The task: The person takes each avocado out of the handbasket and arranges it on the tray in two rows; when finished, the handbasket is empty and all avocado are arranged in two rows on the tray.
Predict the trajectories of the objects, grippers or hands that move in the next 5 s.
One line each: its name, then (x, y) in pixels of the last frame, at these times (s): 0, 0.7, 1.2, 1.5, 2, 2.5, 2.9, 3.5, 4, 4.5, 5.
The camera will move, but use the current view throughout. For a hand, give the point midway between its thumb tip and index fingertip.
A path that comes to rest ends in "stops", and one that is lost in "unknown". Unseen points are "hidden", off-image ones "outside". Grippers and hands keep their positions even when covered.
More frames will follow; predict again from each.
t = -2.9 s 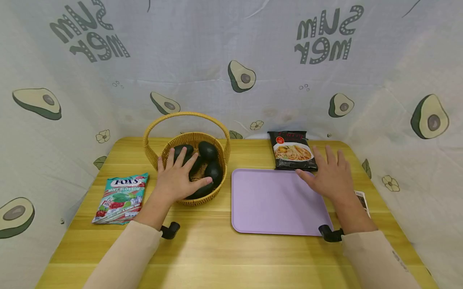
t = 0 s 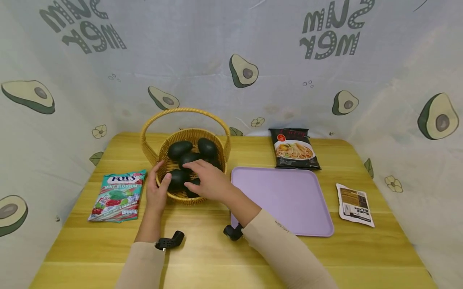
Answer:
dark green avocado: (178, 181) (172, 179) (172, 176) (173, 170) (186, 155) (208, 157) (220, 163) (243, 158) (246, 166) (242, 173) (242, 173)
right hand: (191, 176) (179, 180) (179, 176) (180, 170) (193, 154) (216, 158) (228, 162) (252, 156) (255, 159) (250, 165) (251, 168)

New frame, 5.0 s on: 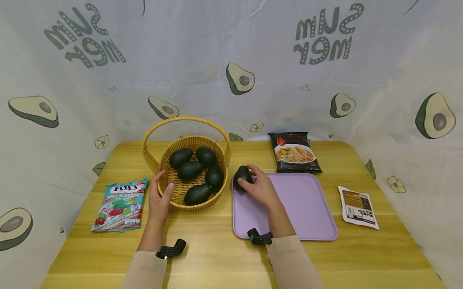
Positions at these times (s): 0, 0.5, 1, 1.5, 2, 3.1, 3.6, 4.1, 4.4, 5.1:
dark green avocado: (198, 194) (198, 194) (198, 194) (198, 194) (198, 194) (198, 194) (198, 194) (188, 195) (187, 194) (191, 182)
right hand: (251, 173) (252, 174) (253, 176) (250, 176) (253, 175) (218, 186) (202, 189) (192, 196) (190, 196) (193, 183)

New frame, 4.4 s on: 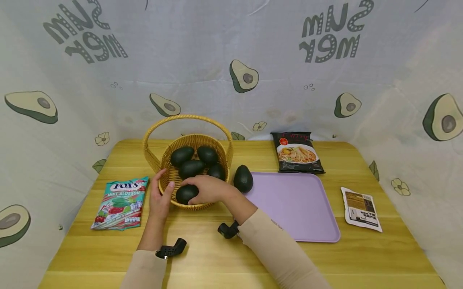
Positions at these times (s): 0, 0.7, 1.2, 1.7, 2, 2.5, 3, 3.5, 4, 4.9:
dark green avocado: (188, 193) (192, 181) (207, 180) (231, 176) (245, 173) (269, 169) (281, 174) (283, 178) stops
right hand: (191, 195) (195, 182) (211, 177) (236, 175) (251, 172) (277, 165) (289, 166) (291, 171) stops

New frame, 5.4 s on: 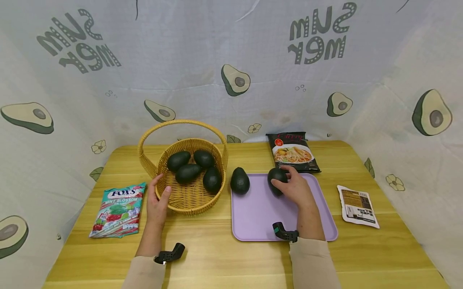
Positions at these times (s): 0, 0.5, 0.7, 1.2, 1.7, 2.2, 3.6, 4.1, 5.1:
right hand: (287, 174) (289, 174) (289, 174) (288, 173) (286, 173) (289, 170) (226, 182) (199, 177) (187, 175)

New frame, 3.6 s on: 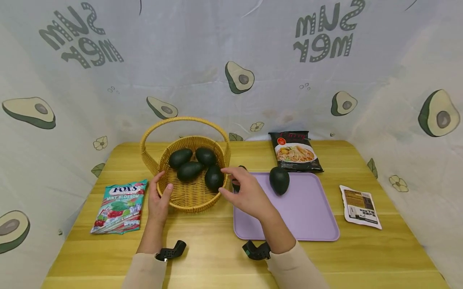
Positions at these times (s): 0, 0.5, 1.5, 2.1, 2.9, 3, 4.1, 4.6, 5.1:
dark green avocado: (190, 171) (190, 171) (183, 174) (182, 173) (180, 165) (180, 164) (192, 170) (215, 174) (246, 171)
right hand: (228, 181) (201, 175) (189, 173) (188, 173) (185, 166) (185, 165) (197, 170) (221, 175) (253, 170)

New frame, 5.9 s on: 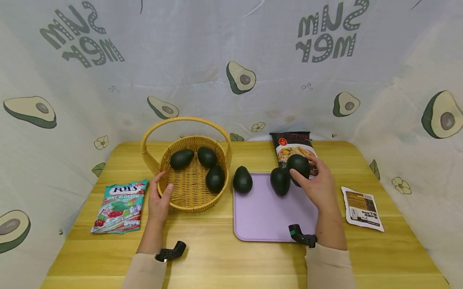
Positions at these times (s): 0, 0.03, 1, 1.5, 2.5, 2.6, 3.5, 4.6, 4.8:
dark green avocado: (298, 168) (300, 169) (316, 179) stops
right hand: (309, 163) (310, 163) (327, 176) (326, 175) (327, 172) (326, 170) (294, 165) (205, 164) (202, 158)

